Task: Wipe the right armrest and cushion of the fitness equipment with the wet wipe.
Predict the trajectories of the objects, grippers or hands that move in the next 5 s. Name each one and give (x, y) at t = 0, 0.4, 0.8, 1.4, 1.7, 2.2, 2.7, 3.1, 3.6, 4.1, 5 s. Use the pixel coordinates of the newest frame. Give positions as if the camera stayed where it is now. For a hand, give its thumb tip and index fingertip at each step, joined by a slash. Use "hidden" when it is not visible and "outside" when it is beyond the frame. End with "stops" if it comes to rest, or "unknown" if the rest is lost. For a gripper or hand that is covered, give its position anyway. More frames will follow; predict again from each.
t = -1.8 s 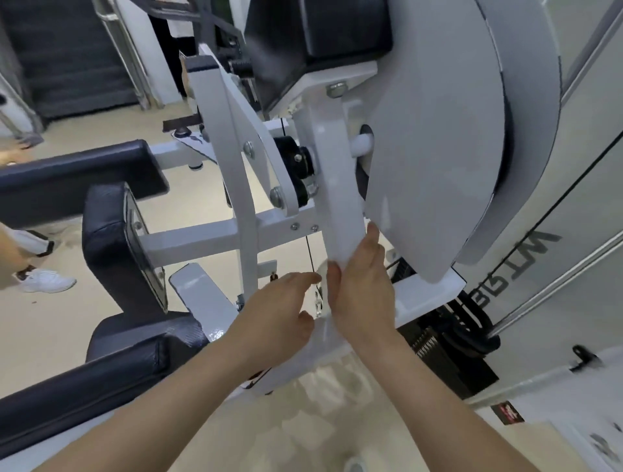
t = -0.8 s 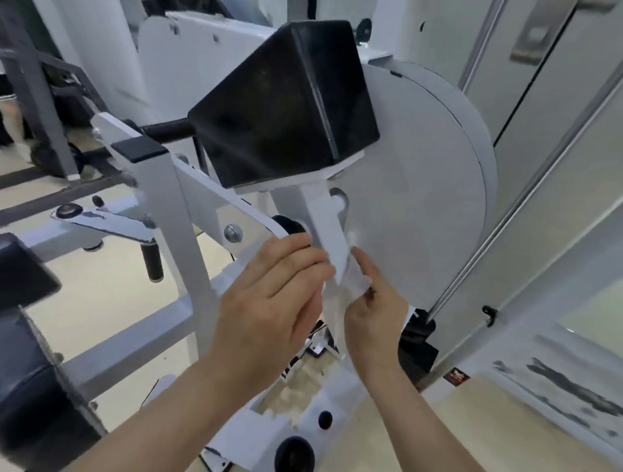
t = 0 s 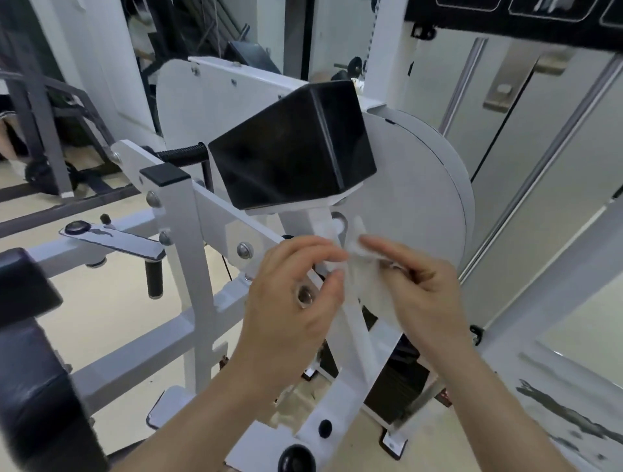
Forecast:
white wet wipe: (370, 277) (303, 290) (288, 245) (280, 239) (268, 237) (258, 242) (216, 210) (210, 210) (202, 202) (201, 202) (169, 188)
left hand: (343, 269)/(352, 251) (271, 263)/(271, 260) (266, 220)/(263, 221) (301, 290)/(314, 238) (298, 284)/(286, 234) (279, 257)/(283, 266) (211, 222)/(216, 233) (215, 235)/(214, 234) (217, 248)/(215, 218) (210, 230)/(212, 219) (198, 193)/(160, 191)
right hand: (379, 267)/(355, 239) (309, 266)/(294, 250) (316, 241)/(308, 224) (292, 267)/(300, 225) (293, 268)/(277, 228) (302, 278)/(285, 249) (265, 268)/(245, 228) (234, 247)/(232, 234) (214, 237)/(210, 227) (213, 221)/(205, 206) (197, 255)/(178, 236)

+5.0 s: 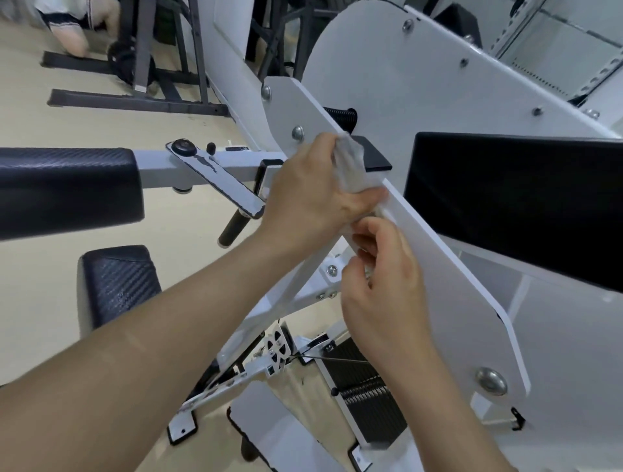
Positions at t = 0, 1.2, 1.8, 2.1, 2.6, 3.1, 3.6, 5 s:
white wet wipe: (350, 167) (325, 197) (352, 227) (340, 190) (312, 153) (295, 109) (328, 126) (284, 128)
left hand: (383, 188)/(337, 165) (367, 197)/(323, 182) (397, 152)/(380, 164) (376, 105)/(383, 149) (320, 84)/(315, 113) (285, 59)/(305, 73) (333, 102)/(329, 90) (280, 135)/(287, 122)
right hand: (353, 260)/(342, 230) (356, 253)/(353, 202) (394, 169)/(410, 117) (358, 141)/(384, 91) (328, 137)/(343, 140) (304, 148)/(323, 146) (330, 117)/(316, 120) (325, 123)/(309, 103)

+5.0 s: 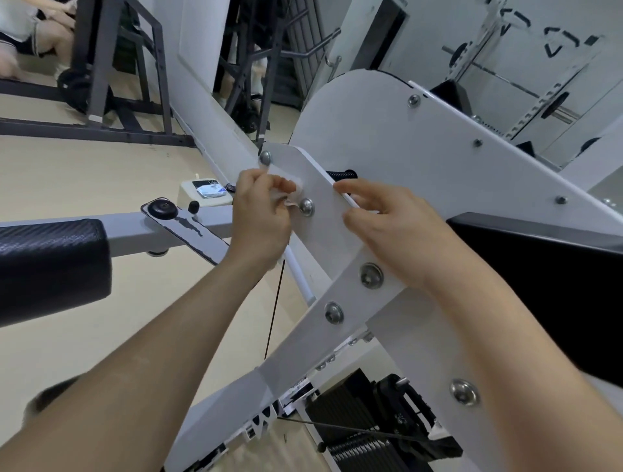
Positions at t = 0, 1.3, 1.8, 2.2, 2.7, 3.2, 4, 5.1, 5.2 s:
white wet wipe: (288, 197) (267, 164) (345, 192) (471, 237) outside outside outside outside outside
left hand: (282, 204)/(292, 191) (264, 167)/(276, 180) (314, 251)/(313, 254) (433, 254)/(493, 221) outside outside outside outside outside
right hand: (350, 209)/(327, 182) (354, 215)/(329, 199) (369, 243)/(360, 230) (506, 347)/(488, 285) outside outside outside outside outside

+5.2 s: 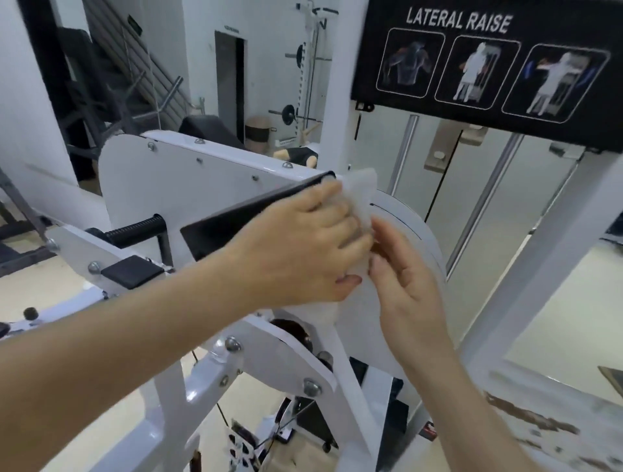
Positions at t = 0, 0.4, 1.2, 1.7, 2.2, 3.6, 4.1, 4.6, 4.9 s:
white wet wipe: (355, 209) (368, 229) (428, 294) (396, 290) (397, 213) (390, 296) (391, 302) (375, 244) (342, 195)
left hand: (356, 263)/(343, 229) (366, 257)/(357, 265) (388, 305)/(390, 309) (368, 346)/(383, 321) (396, 298)/(397, 253) (393, 374)/(375, 318) (372, 381)/(367, 331) (391, 334)/(411, 302) (339, 229)/(353, 204)
right hand: (367, 259)/(361, 216) (381, 298)/(377, 257) (406, 319)/(396, 300) (400, 344)/(389, 305) (399, 253)/(386, 224) (398, 361)/(372, 324) (387, 375)/(360, 321) (411, 252)/(383, 225) (345, 192)/(316, 174)

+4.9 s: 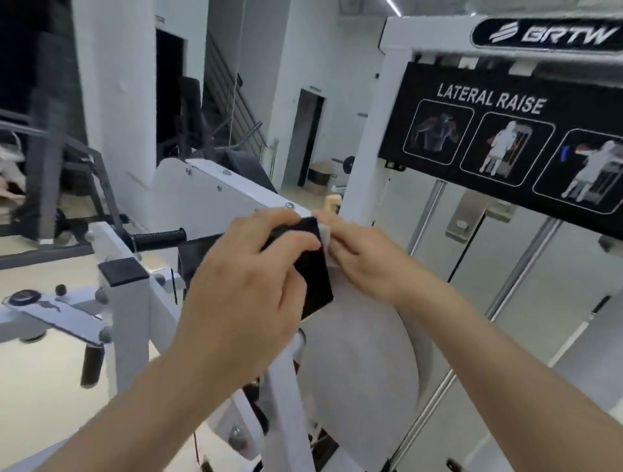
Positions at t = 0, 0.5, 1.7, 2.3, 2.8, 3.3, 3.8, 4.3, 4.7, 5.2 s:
white wet wipe: (326, 241) (357, 241) hidden (350, 448) outside outside (403, 408) (395, 434) (354, 434) (343, 390)
left hand: (288, 270)/(313, 250) (292, 242)/(298, 224) (379, 425)/(375, 429) outside (380, 471)/(369, 460) outside (394, 417)/(408, 422) (395, 428)/(406, 443) outside/(376, 467) (393, 438)/(363, 415)
right hand: (327, 238)/(306, 217) (332, 219)/(328, 225) (379, 411)/(372, 413) (358, 466)/(348, 455) outside (418, 448)/(412, 449) (406, 391)/(409, 388) (384, 419)/(382, 439) (359, 434)/(343, 412) (348, 384)/(341, 397)

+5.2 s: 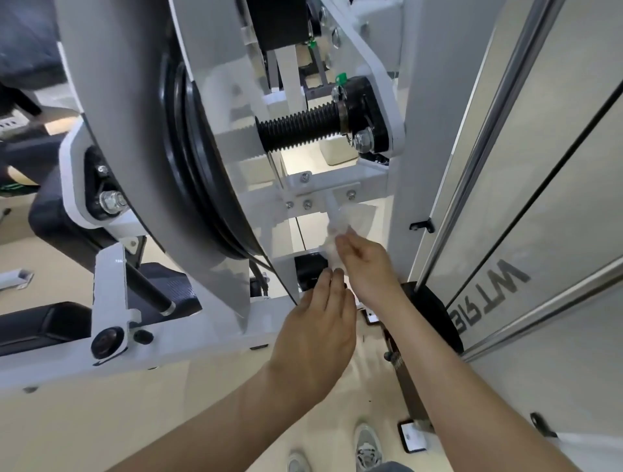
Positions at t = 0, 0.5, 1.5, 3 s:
white wet wipe: (334, 245) (331, 238) (321, 222) (316, 238)
left hand: (338, 315)/(343, 280) (353, 333)/(350, 336) (343, 331)/(352, 338) (319, 311)/(325, 327)
right hand: (343, 242)/(329, 251) (332, 246)/(335, 240) (330, 229)/(333, 231) (327, 264)/(302, 241)

